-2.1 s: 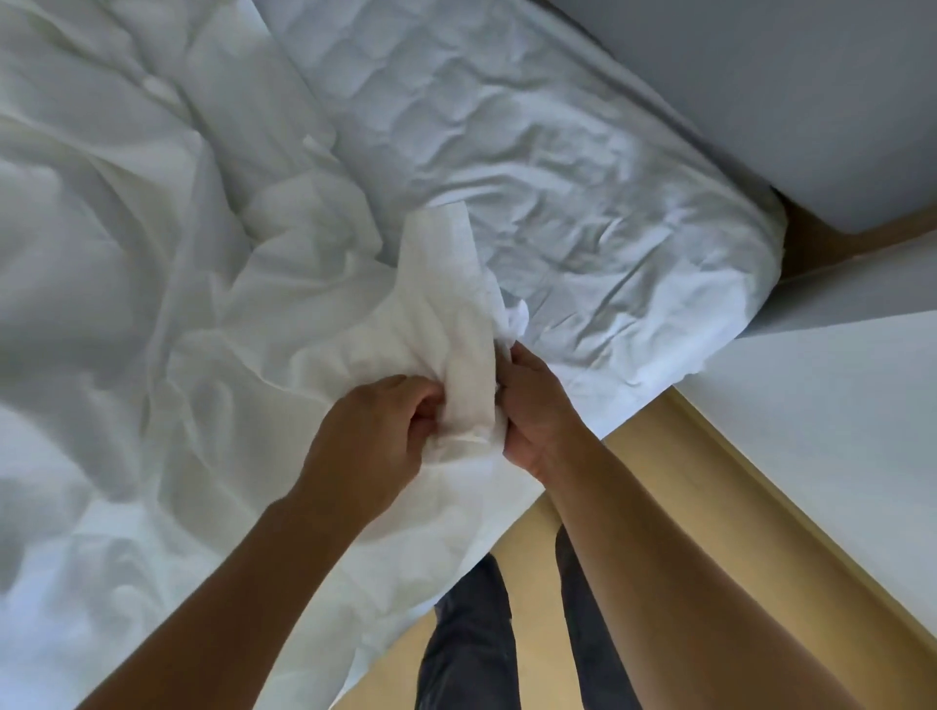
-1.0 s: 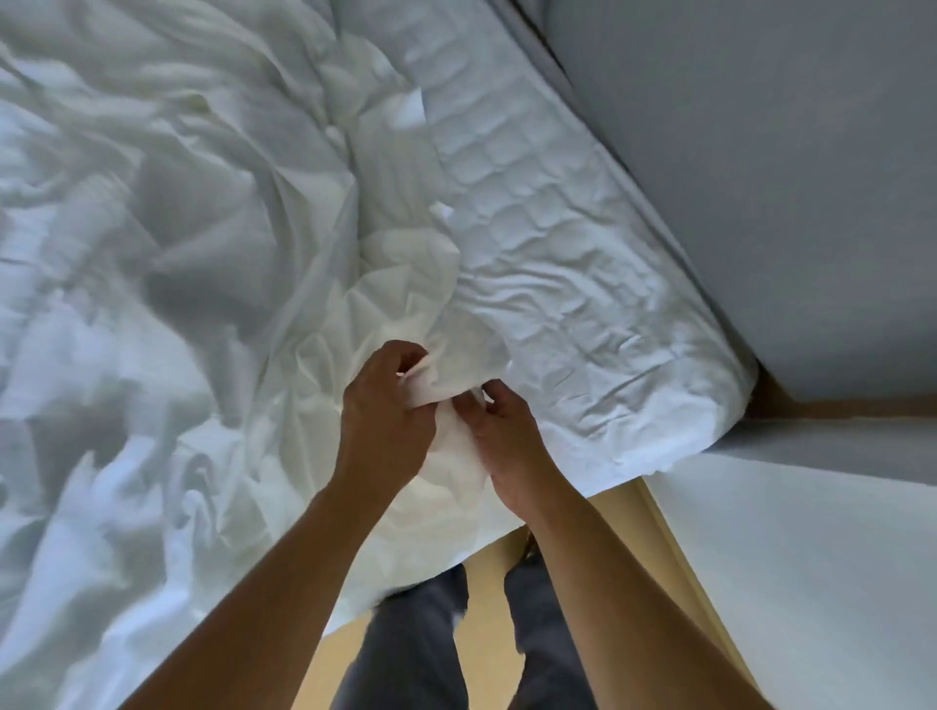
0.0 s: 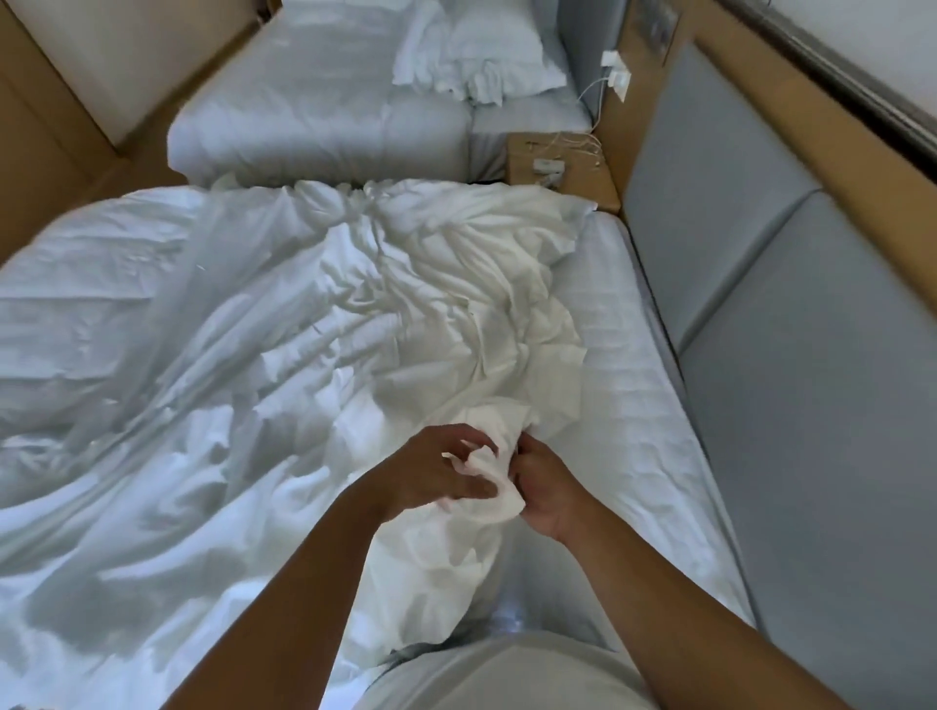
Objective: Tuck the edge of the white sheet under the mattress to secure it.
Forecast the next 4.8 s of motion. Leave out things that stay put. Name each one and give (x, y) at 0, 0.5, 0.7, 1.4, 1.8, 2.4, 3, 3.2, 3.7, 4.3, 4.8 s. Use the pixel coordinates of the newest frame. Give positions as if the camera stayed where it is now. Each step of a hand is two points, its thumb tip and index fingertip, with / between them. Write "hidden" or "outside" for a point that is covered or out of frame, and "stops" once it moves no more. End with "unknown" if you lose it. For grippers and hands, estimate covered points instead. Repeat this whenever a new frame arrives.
white sheet (duvet cover): (322, 395) (330, 394) (328, 392) (320, 373) (315, 381) (326, 371) stops
left hand: (494, 497)/(497, 455) (470, 435)/(482, 433) (453, 425)/(461, 427) (493, 409)/(486, 408) (448, 442)/(456, 442) (444, 403)/(449, 399) (446, 414)/(434, 422) (451, 413)/(443, 434) (460, 419)/(447, 435) (450, 421)/(455, 429) (465, 429)/(476, 436)
right hand: (485, 444)/(469, 433) (484, 467)/(471, 440) (491, 438)/(480, 431) (475, 421)/(451, 434) (465, 436)/(444, 436) (467, 416)/(452, 426) (504, 462)/(510, 476) (517, 440)/(512, 448) (466, 414)/(445, 425) (458, 414)/(450, 422) (506, 429)/(519, 449)

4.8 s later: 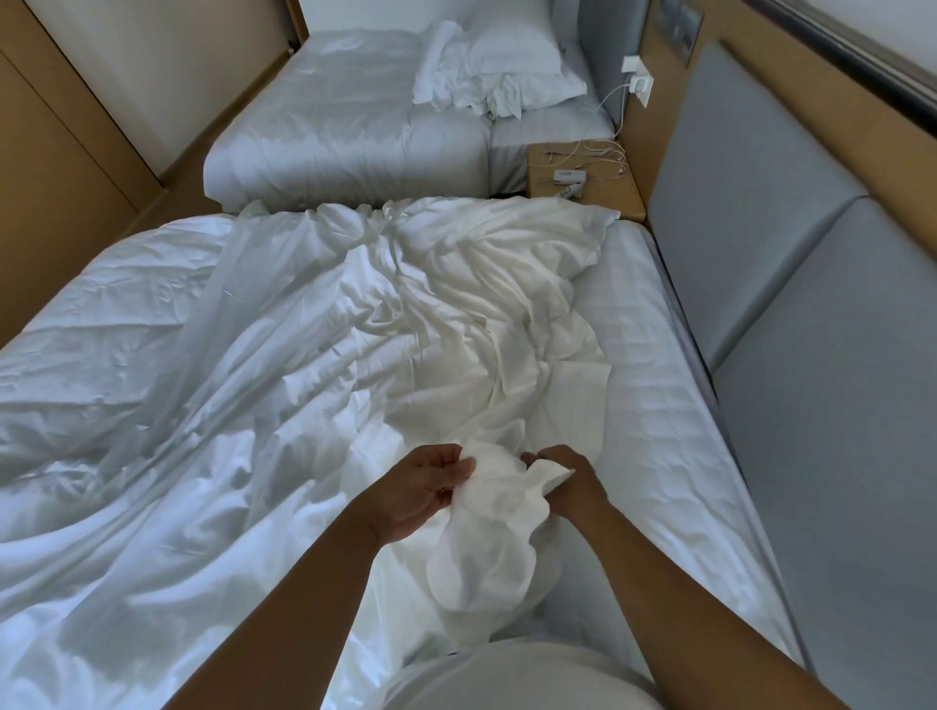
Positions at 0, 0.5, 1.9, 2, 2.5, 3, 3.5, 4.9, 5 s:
white sheet (duvet cover): (337, 403) (336, 409) (330, 412) (331, 411) (335, 413) (333, 409) (329, 416) (461, 416) (461, 416)
left hand: (475, 466)/(488, 471) (474, 449)/(454, 472) (489, 457)/(486, 472) (492, 459)/(491, 475) (482, 443)/(500, 454) (454, 488)/(443, 483) (516, 524)/(524, 522) (489, 503)/(476, 478) (454, 469)/(450, 438)
right hand: (521, 461)/(535, 482) (493, 447)/(480, 458) (533, 406)/(509, 457) (531, 408)/(506, 458) (501, 437)/(491, 459) (503, 437)/(484, 459) (528, 452)/(507, 499) (607, 536)/(630, 518) (524, 505)/(551, 501)

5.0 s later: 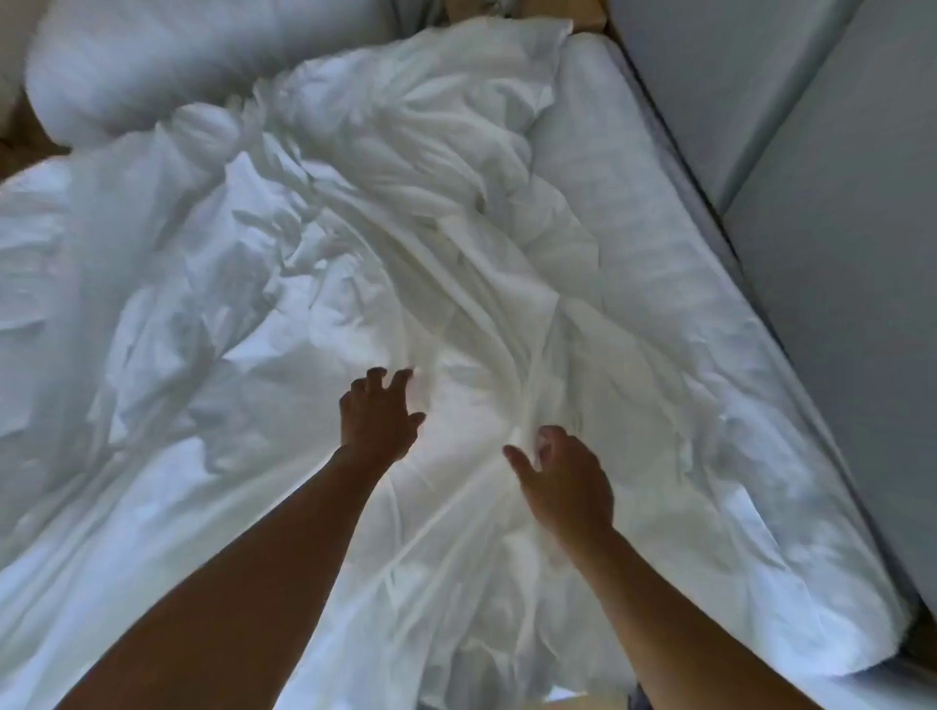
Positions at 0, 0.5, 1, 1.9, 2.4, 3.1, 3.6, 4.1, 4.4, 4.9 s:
white sheet (duvet cover): (381, 351) (331, 320) (335, 315) (312, 293) (361, 275) (423, 260) (502, 258) (505, 275) (461, 297) (378, 351)
left hand: (419, 419)/(405, 381) (328, 447)/(340, 436) (316, 380)/(304, 378) (368, 330)/(355, 321) (432, 334)/(420, 333) (434, 332)/(424, 324) (547, 236)/(555, 229) (491, 292)/(499, 248) (444, 309)/(432, 258) (261, 318)/(251, 301)
right hand: (512, 450)/(546, 432) (348, 471)/(352, 481) (405, 390)/(442, 372) (367, 402)/(373, 388) (420, 367)/(445, 358) (510, 390)/(531, 389) (617, 320)/(627, 329) (522, 364)/(557, 346) (528, 359)/(569, 336) (409, 464)/(415, 472)

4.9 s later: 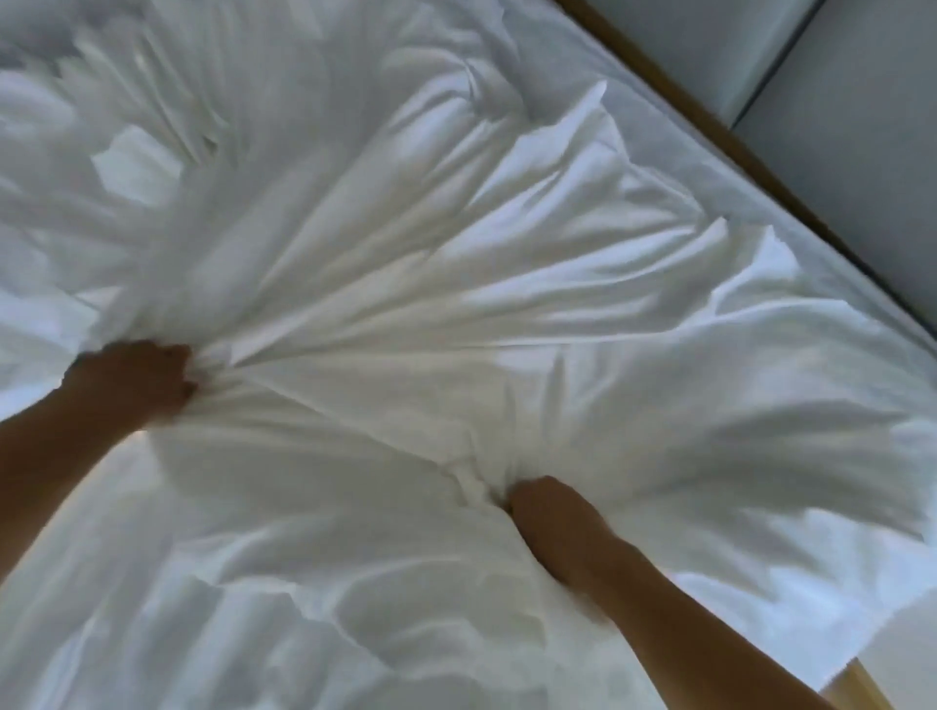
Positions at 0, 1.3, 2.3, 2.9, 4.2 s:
white sheet (duvet cover): (468, 351) (226, 548) outside outside outside
left hand: (198, 364)/(167, 345) outside outside outside outside
right hand: (512, 507)/(514, 515) outside outside outside outside

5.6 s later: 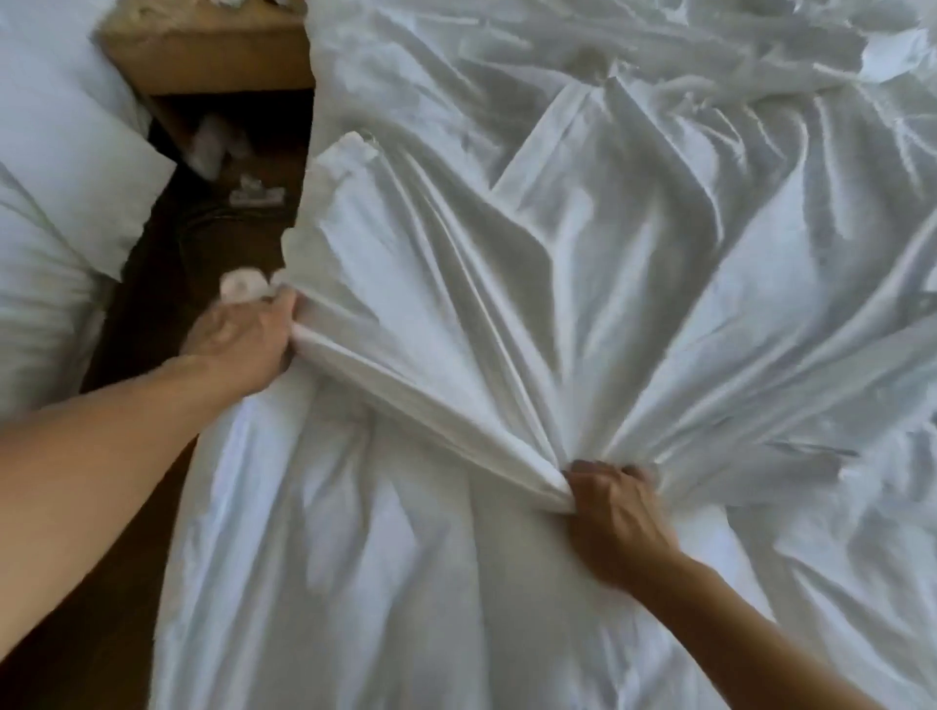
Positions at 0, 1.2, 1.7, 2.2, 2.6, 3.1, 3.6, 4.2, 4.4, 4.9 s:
white sheet (duvet cover): (615, 234) (371, 273) (331, 267) (365, 270) (352, 258) (311, 257) (315, 251) (362, 225) (352, 215) (378, 227)
left hand: (283, 344)/(282, 317) (244, 367)/(220, 384) (160, 448)/(152, 449) (192, 391)/(160, 371) (194, 423)/(195, 392) (102, 391)/(80, 385) (227, 325)/(188, 300) (229, 325)/(238, 326) (208, 361)/(202, 369) (217, 411)/(207, 394)
right hand: (580, 511)/(559, 502) (236, 375)/(264, 342) (246, 474)/(236, 470) (197, 415)/(279, 384) (268, 370)/(269, 365) (221, 331)/(261, 328) (234, 349)/(232, 341) (303, 301)/(331, 291) (281, 328)/(321, 299) (215, 402)/(248, 337)

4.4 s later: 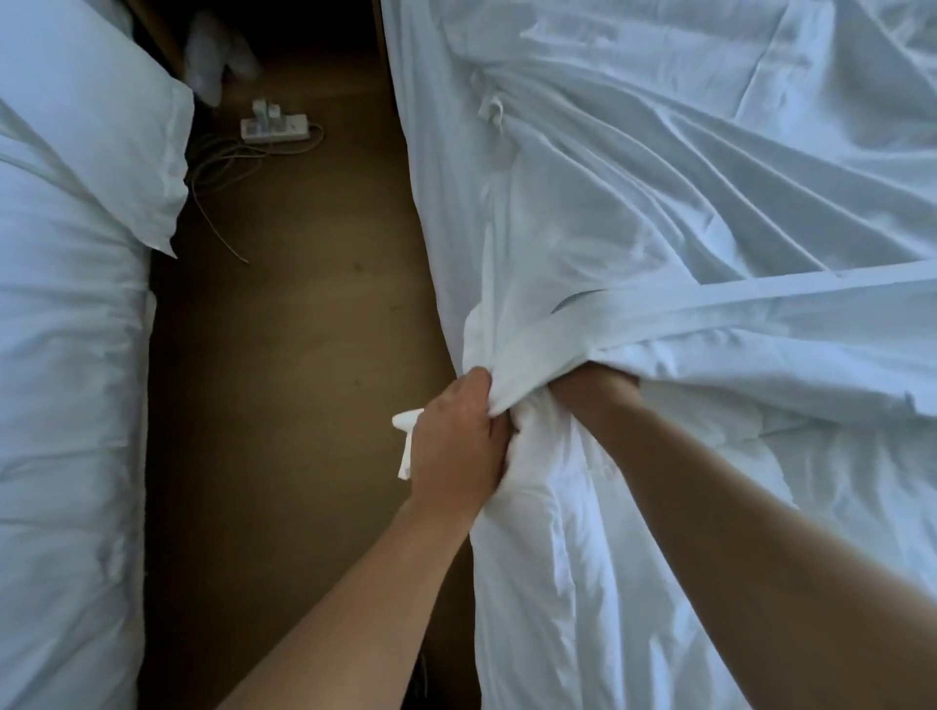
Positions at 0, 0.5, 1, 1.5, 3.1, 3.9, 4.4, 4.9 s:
white sheet (duvet cover): (688, 205) (723, 222) (769, 286) (802, 313) (855, 372) (916, 349) (842, 244) (815, 218)
white quilted duvet: (688, 556) (688, 556) (688, 556) (688, 556) outside outside (804, 674) (773, 600)
left hand: (486, 400)/(487, 412) (488, 453)/(476, 435) (510, 500)/(488, 471) (546, 493)/(517, 447) (609, 655)/(674, 672) (663, 525)/(638, 471) (579, 430)/(596, 415) (672, 384)/(616, 323)
right hand: (537, 344)/(564, 300) (565, 468)/(573, 377) (597, 568)/(591, 558) (604, 594)/(646, 622) (638, 511)/(654, 495) (660, 443)/(653, 384) (662, 396)/(654, 392) (619, 295)/(602, 275)

